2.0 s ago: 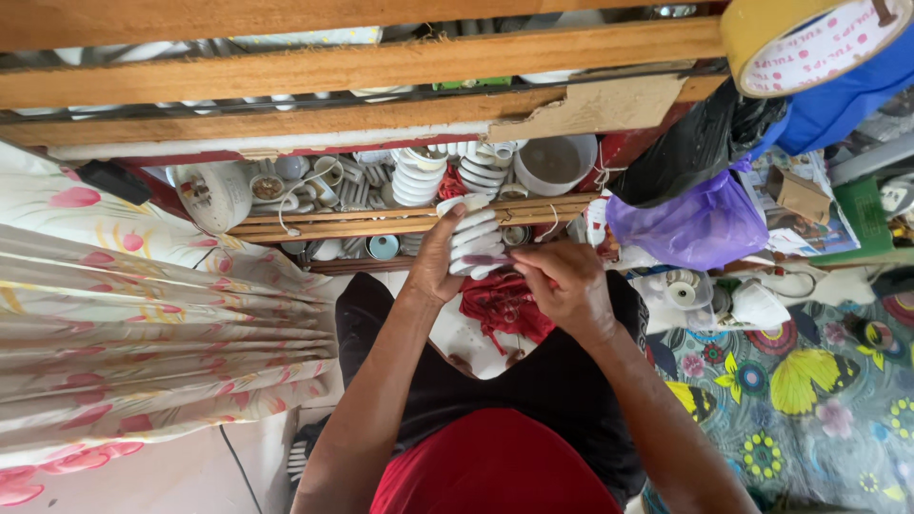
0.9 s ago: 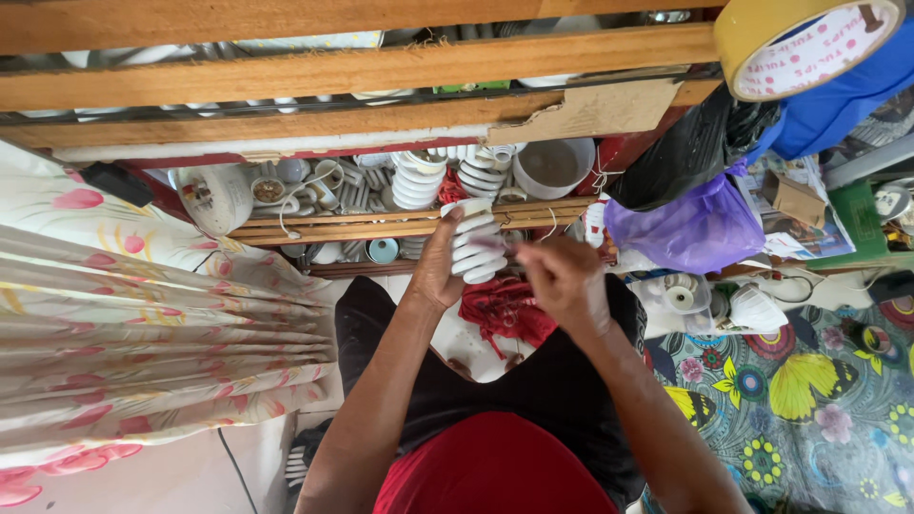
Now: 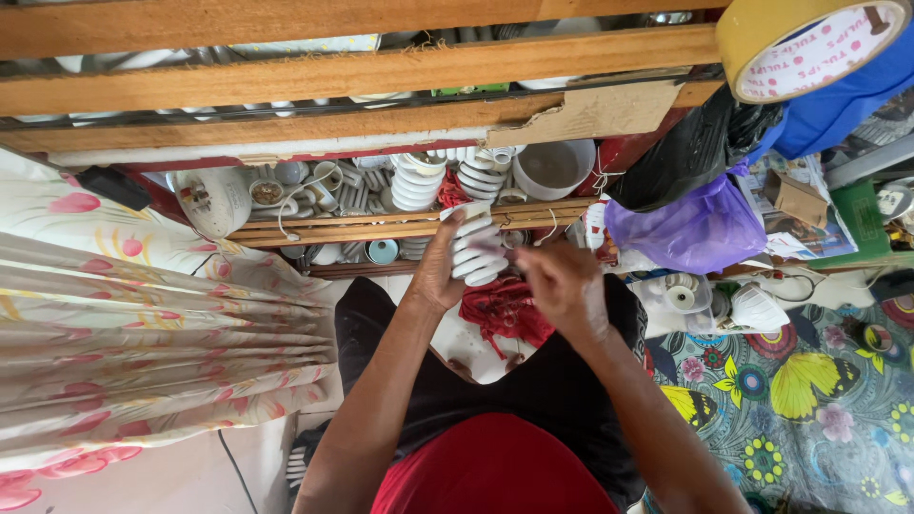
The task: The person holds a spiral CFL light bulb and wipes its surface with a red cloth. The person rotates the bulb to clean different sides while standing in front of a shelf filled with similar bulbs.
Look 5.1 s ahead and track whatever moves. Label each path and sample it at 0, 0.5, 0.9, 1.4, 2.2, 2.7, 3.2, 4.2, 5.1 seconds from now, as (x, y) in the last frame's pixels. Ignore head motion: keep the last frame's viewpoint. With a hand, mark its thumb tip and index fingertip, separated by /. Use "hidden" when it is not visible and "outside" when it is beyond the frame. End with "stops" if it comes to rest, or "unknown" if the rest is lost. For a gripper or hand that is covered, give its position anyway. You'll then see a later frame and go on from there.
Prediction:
purple toothbrush: (508, 254) (499, 260) (517, 245) (506, 250) (524, 233) (521, 252) (494, 276) (522, 267) (518, 249)
left hand: (468, 202)/(477, 224) (479, 206)/(487, 229) (472, 211)/(470, 237) (476, 208)/(456, 242) (476, 214)/(470, 243) (470, 212)/(479, 230) (469, 199)/(459, 236) (457, 202)/(454, 235) (464, 188)/(486, 211)
right hand: (531, 249)/(522, 244) (528, 253)/(519, 250) (524, 251)/(522, 244) (533, 247)/(524, 247) (530, 254)/(523, 255) (531, 258)/(530, 253) (523, 274)/(515, 276) (534, 262)/(530, 256) (539, 259)/(536, 252)

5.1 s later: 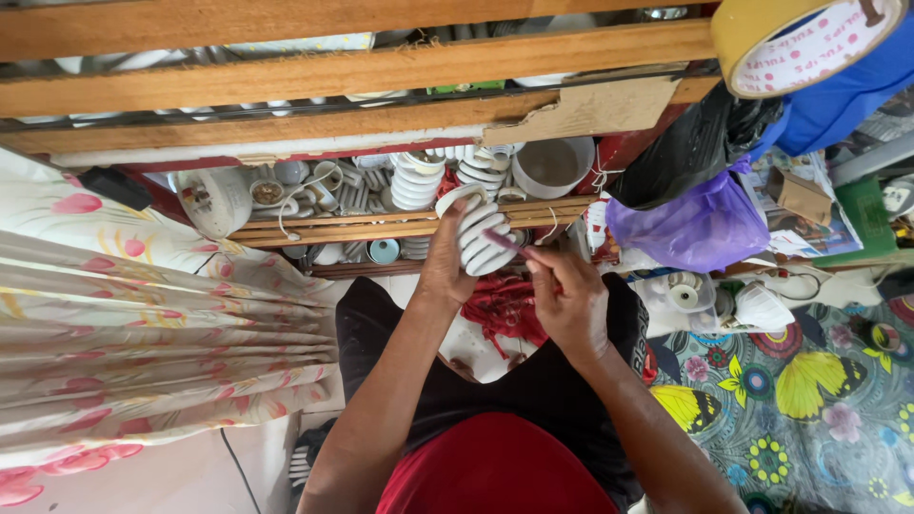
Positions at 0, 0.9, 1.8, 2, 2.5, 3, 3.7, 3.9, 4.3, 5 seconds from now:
white spiral CFL bulb: (480, 233) (487, 245) (484, 249) (482, 248) (477, 251) (473, 249) (475, 252) stops
purple toothbrush: (517, 248) (523, 232) (521, 237) (520, 234) (513, 247) (487, 259) (483, 251) (494, 255) (514, 251) (513, 247)
left hand: (461, 188)/(484, 210) (474, 192)/(474, 227) (477, 202)/(475, 224) (472, 200)/(469, 223) (469, 204)/(467, 226) (465, 197)/(465, 227) (462, 205)/(485, 222) (458, 205)/(481, 224) (461, 201)/(458, 241) (466, 202)/(458, 243)
right hand: (539, 258)/(536, 251) (532, 248)/(530, 244) (530, 249)/(524, 240) (533, 256)/(519, 244) (528, 256)/(519, 248) (520, 268)/(508, 263) (510, 266)/(502, 257) (529, 260)/(517, 253) (528, 257)/(519, 249) (527, 257)/(522, 246)

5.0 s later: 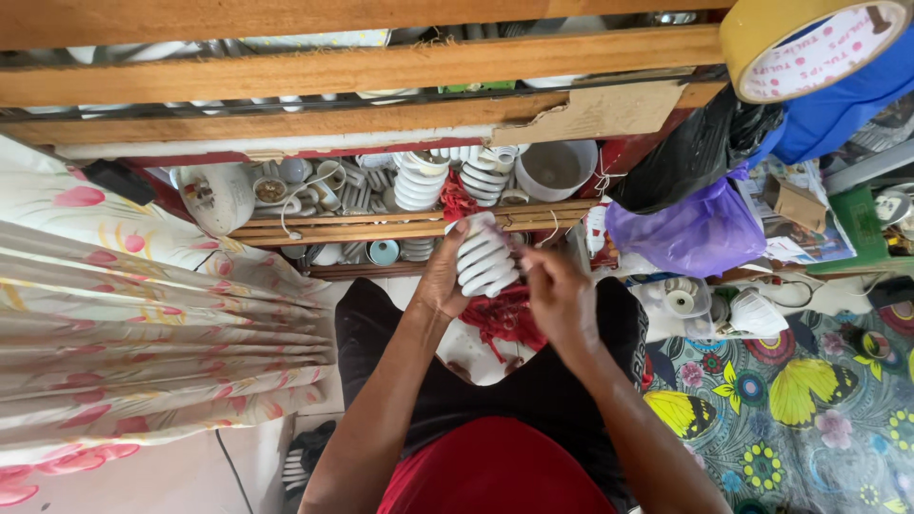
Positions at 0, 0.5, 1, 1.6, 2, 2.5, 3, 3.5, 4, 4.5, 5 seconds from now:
white spiral CFL bulb: (483, 257) (479, 259) (483, 263) (482, 267) (482, 268) (485, 271) (493, 272) (496, 281) stops
purple toothbrush: (516, 250) (511, 253) (518, 251) (529, 252) (533, 247) (524, 254) (521, 257) (511, 260) (541, 253) (534, 260) (509, 262)
left hand: (472, 203)/(462, 244) (466, 206)/(455, 248) (481, 216)/(471, 250) (475, 220)/(465, 256) (476, 225)/(470, 260) (479, 229)/(483, 256) (488, 230)/(469, 266) (500, 239)/(480, 273) (494, 241)/(488, 274) (493, 236)/(479, 270) (498, 245)/(474, 277)
right hand: (529, 260)/(524, 249) (533, 261)/(523, 255) (532, 262)/(530, 252) (536, 269)/(533, 260) (542, 266)/(539, 258) (535, 267)/(530, 256) (538, 266)/(533, 256) (529, 271)/(526, 263) (549, 269)/(542, 260) (546, 274)/(542, 266) (528, 274)/(525, 266)

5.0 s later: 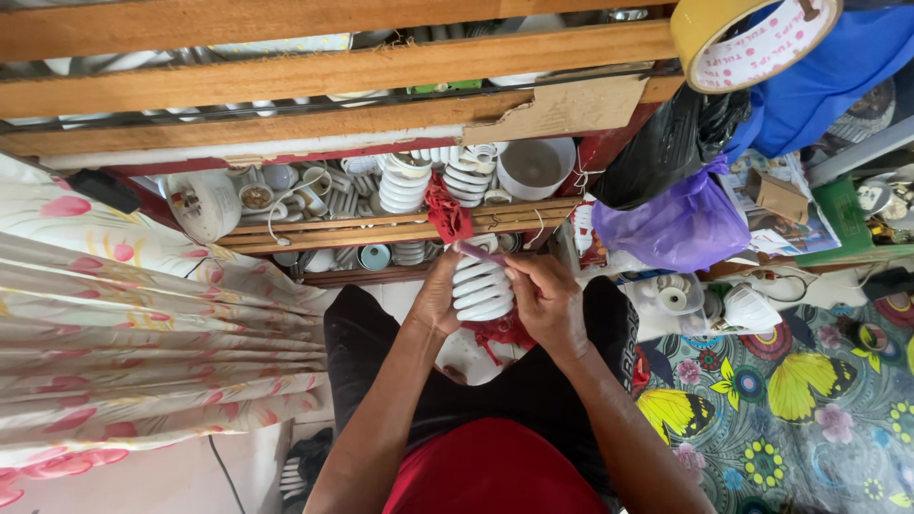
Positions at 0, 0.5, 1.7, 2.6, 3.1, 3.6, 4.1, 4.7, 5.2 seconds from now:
white spiral CFL bulb: (480, 280) (468, 277) (466, 272) (464, 273) (462, 263) (455, 260) stops
purple toothbrush: (490, 258) (515, 250) (513, 250) (511, 251) (481, 282) (487, 282) (497, 277) (485, 282) (495, 253)
left hand: (475, 240)/(454, 273) (452, 224)/(445, 270) (456, 227)/(450, 265) (457, 226)/(454, 262) (444, 212)/(461, 238) (437, 213)/(455, 234) (421, 204)/(447, 218) (418, 206)/(443, 219) (426, 212)/(446, 228)
right hand: (509, 269)/(506, 261) (523, 264)/(519, 257) (525, 259)/(523, 251) (520, 265)/(514, 257) (505, 287)/(498, 282) (506, 289)/(503, 281) (508, 285)/(503, 278) (503, 285)/(496, 280) (509, 273)/(503, 266)

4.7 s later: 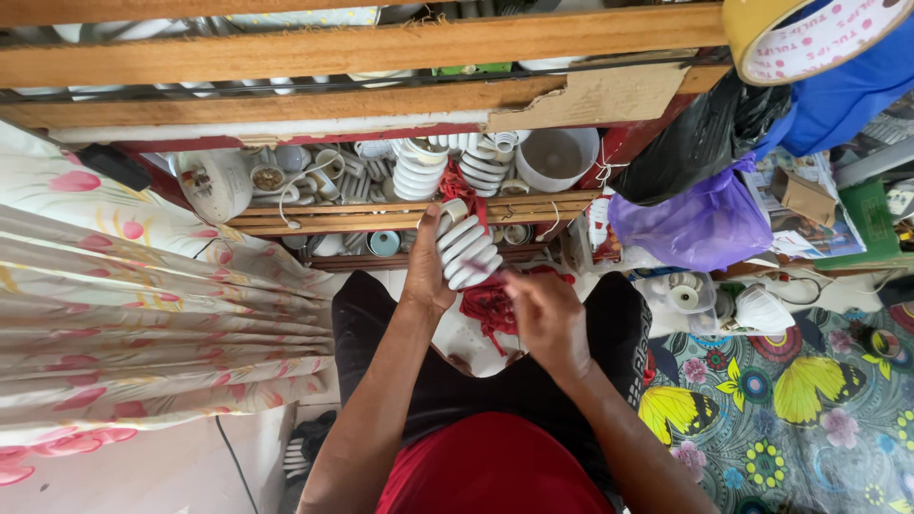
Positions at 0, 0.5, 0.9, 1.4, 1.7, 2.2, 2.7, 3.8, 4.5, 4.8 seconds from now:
white spiral CFL bulb: (466, 246) (466, 249) (465, 245) (464, 250) (462, 251) (463, 249) (465, 254) (470, 260) stops
purple toothbrush: (498, 276) (510, 246) (474, 268) (508, 250) (506, 244) (492, 262) (486, 264) (509, 247) (516, 252) (506, 255)
left hand: (435, 195)/(459, 209) (442, 202)/(462, 219) (437, 199)/(459, 214) (440, 201)/(462, 211) (439, 202)/(464, 213) (443, 205)/(466, 211) (453, 213)/(470, 220) (458, 223)/(462, 234) (465, 220)/(468, 240) (466, 211)/(470, 231)
right hand: (517, 279)/(510, 274) (524, 268)/(518, 260) (515, 278)/(505, 271) (523, 263)/(515, 253) (520, 262)/(516, 252) (506, 279)/(501, 270) (513, 274)/(508, 266) (520, 267)/(512, 258) (525, 269)/(523, 262) (517, 277)/(511, 267)

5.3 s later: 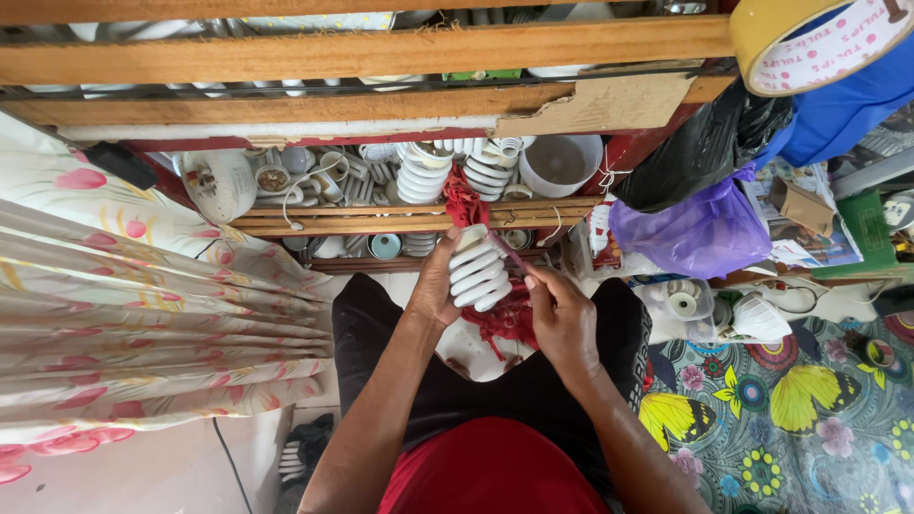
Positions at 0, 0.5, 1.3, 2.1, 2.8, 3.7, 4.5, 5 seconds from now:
white spiral CFL bulb: (477, 268) (477, 267) (474, 262) (476, 259) (472, 248) (465, 241) (461, 234) (463, 233)
purple toothbrush: (518, 261) (497, 277) (519, 261) (486, 278) (519, 259) (515, 257) (519, 250) (510, 262)
left hand: (466, 220)/(472, 244) (469, 214)/(489, 234) (468, 224)/(478, 233) (471, 215)/(478, 234) (458, 199)/(465, 226) (444, 191)/(458, 220) (429, 188)/(436, 231) (433, 189)/(445, 232)
right hand: (531, 275)/(525, 263) (514, 293)/(508, 281) (527, 279)/(522, 270) (512, 293)/(508, 285) (523, 286)/(519, 276) (527, 280)/(527, 266) (527, 276)/(522, 265) (509, 282)/(509, 270)

